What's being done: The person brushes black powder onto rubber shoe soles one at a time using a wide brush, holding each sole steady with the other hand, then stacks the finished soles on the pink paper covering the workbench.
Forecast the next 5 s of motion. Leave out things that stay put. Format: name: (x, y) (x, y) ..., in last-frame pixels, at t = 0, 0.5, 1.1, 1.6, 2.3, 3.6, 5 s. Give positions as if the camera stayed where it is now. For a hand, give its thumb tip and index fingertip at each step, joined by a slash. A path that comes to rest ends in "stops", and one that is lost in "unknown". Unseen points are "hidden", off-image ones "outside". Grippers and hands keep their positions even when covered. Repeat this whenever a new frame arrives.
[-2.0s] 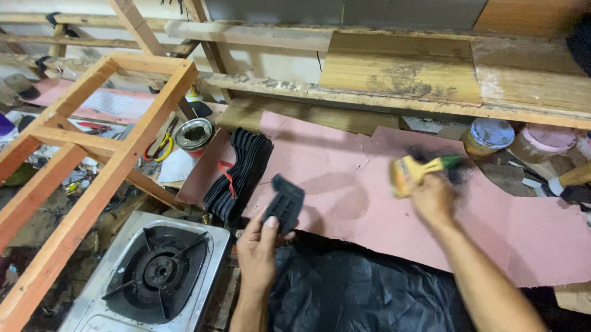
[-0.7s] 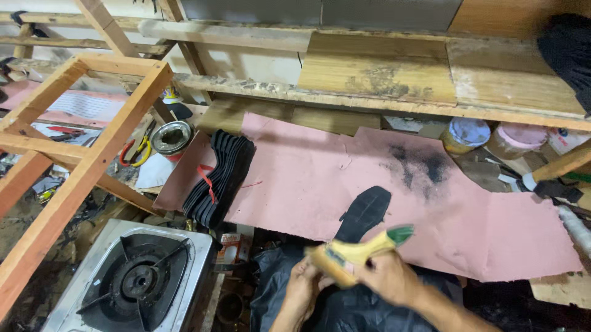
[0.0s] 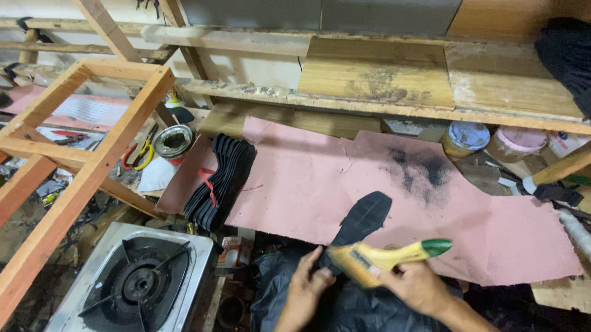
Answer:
wide yellow brush with green tip: (380, 259) (338, 250) (314, 257) (460, 262) (570, 204) (397, 325) outside
black rubber shoe sole: (356, 229) (291, 265) (266, 314) (324, 210) outside stops
left hand: (326, 269)/(321, 246) (266, 313)/(270, 287) outside (303, 240)/(309, 219) (396, 189)/(392, 168) (284, 314)/(279, 297) outside
right hand: (372, 275)/(370, 259) (323, 259)/(329, 262) (303, 269)/(310, 269) (441, 262)/(443, 269) (556, 207)/(550, 214) (406, 320)/(392, 319) outside

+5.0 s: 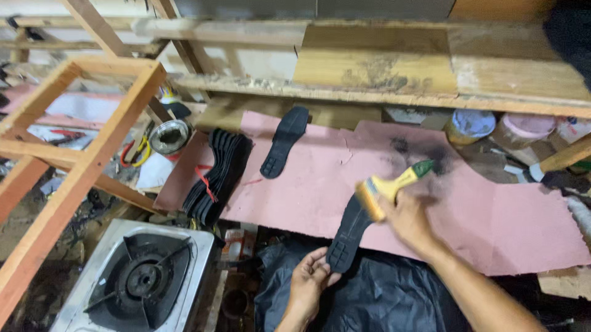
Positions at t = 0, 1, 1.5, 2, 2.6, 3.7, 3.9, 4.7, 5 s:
wide yellow brush with green tip: (390, 190) (359, 324) (368, 331) (366, 234) (417, 291) outside outside (467, 215) (366, 278)
black rubber shoe sole: (350, 231) (352, 264) (344, 275) (343, 276) (367, 263) (363, 266) (366, 271) (364, 246) (365, 242)
left hand: (325, 266)/(326, 251) (307, 310)/(320, 298) (286, 319)/(314, 306) (325, 313)/(318, 292) (346, 326)/(340, 293) (308, 298)/(335, 296) (300, 306)/(339, 299) (340, 280)/(340, 262) (323, 282)/(335, 271)
right hand: (379, 199)/(389, 210) outside outside (367, 243)/(369, 251) (408, 308)/(410, 293) outside outside (446, 220)/(450, 230) (362, 284)/(367, 281)

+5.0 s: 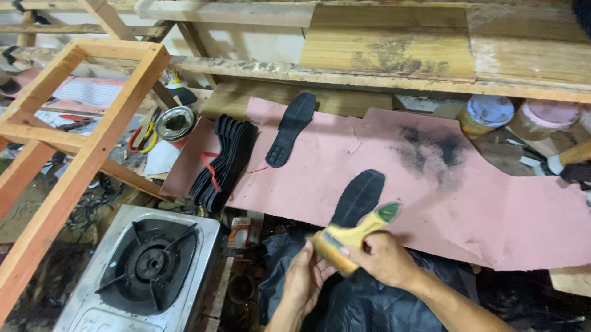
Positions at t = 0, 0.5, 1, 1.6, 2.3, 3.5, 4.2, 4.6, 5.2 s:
wide yellow brush with green tip: (351, 239) (384, 164) (439, 175) (449, 176) (445, 176) (389, 234) (405, 241) (400, 262) (384, 276)
black rubber shoe sole: (354, 208) (345, 216) (301, 125) (297, 132) stops
bundle of black rubber soles: (223, 162) (223, 162) (223, 162) (242, 159) (231, 160) (227, 170) stops
left hand: (310, 243)/(324, 236) (315, 251)/(317, 237) (277, 152)/(279, 141) (280, 169)/(273, 157) (225, 208)/(215, 192) (347, 263)/(345, 247) (345, 260)/(345, 249) (344, 262)/(347, 251) (324, 255)/(340, 247)
right hand: (347, 243)/(352, 242) (379, 174)/(388, 184) (423, 176)/(426, 186) (431, 175)/(433, 186) (428, 178)/(428, 182) (388, 240)/(391, 234) (387, 256)/(399, 259) (388, 278)/(398, 279) (373, 288)/(382, 286)

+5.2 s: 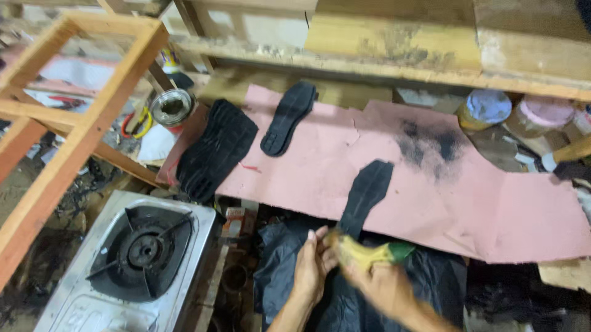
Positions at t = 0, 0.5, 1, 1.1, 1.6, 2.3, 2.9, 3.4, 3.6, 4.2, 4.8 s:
wide yellow brush with green tip: (366, 255) (383, 266) (426, 217) (374, 228) (330, 269) (414, 166) (346, 191) (422, 171) (424, 172) (425, 171) (430, 174)
black rubber shoe sole: (363, 201) (360, 201) (347, 217) (357, 212) (359, 210) (359, 208) (331, 222) (306, 124) (291, 122) stops
left hand: (309, 234)/(326, 229) (333, 247)/(324, 224) (316, 240)/(315, 227) (314, 247)/(316, 235) (309, 243)/(325, 237) (337, 256)/(333, 230) (311, 251)/(310, 233) (281, 162)/(280, 144) (270, 140)/(271, 132) (232, 172)/(222, 161) (331, 212)/(331, 204)
right hand: (354, 265)/(363, 263) (372, 274)/(384, 277) (401, 227)/(404, 228) (364, 240)/(369, 240) (338, 274)/(341, 265) (400, 173)/(414, 187) (345, 197)/(350, 199) (404, 173)/(408, 177) (407, 173)/(412, 176) (407, 172)/(412, 177) (414, 175)/(414, 179)

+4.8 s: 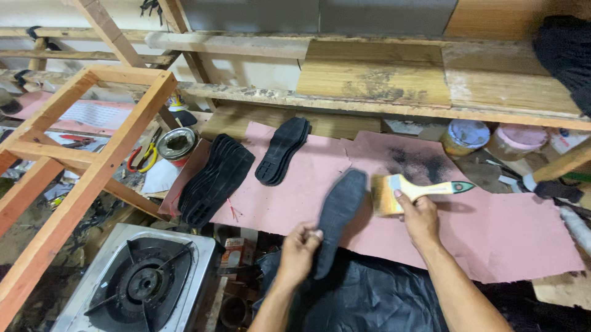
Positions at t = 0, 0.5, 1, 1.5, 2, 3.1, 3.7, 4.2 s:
wide yellow brush with green tip: (412, 192) (345, 236) (353, 262) (381, 262) (353, 289) (363, 232) (337, 280) (356, 205)
black rubber shoe sole: (336, 219) (342, 251) (348, 228) (357, 230) (357, 235) (337, 229) (346, 223) (345, 228)
left hand: (322, 232)/(322, 224) (327, 273)/(326, 256) (321, 267)/(322, 256) (314, 260)/(328, 254) (300, 259)/(329, 256) (307, 257)/(310, 251) (297, 249)/(319, 251) (323, 252)/(323, 246)
right hand: (397, 194)/(398, 197) (348, 247)/(365, 247) (347, 262)/(354, 255) (360, 283)/(369, 282) (347, 294)/(349, 284) (352, 245)/(361, 249) (334, 286)/(338, 276) (355, 208)/(362, 210)

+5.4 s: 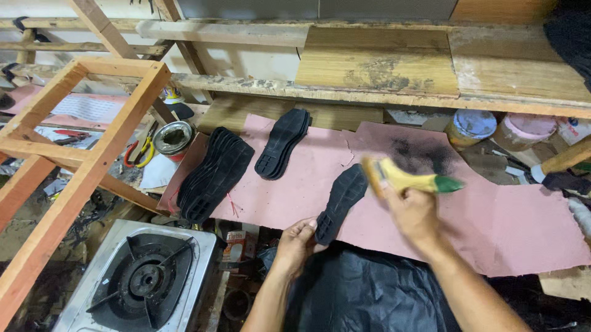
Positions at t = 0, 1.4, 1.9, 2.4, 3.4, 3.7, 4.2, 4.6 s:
wide yellow brush with green tip: (403, 181) (422, 177) (423, 179) (339, 265) (421, 184) (384, 270) (389, 276) (378, 310)
black rubber shoe sole: (341, 202) (286, 145) stops
black rubber shoe sole: hidden hidden hidden (240, 231) (367, 237) (368, 232) (372, 229) (370, 237)
left hand: (313, 222)/(324, 220) (266, 170)/(254, 162) (218, 211)/(208, 210) (233, 241)/(235, 231) (338, 272)/(336, 259) (342, 276)/(343, 260) (341, 278)/(342, 260) (325, 267)/(336, 258)
right hand: (385, 186)/(389, 194) (405, 178)/(408, 189) (406, 182)/(408, 188) (354, 264)/(338, 249) (410, 194)/(415, 196) (383, 281)/(390, 276) (387, 284)/(399, 288) (375, 305)/(380, 294)

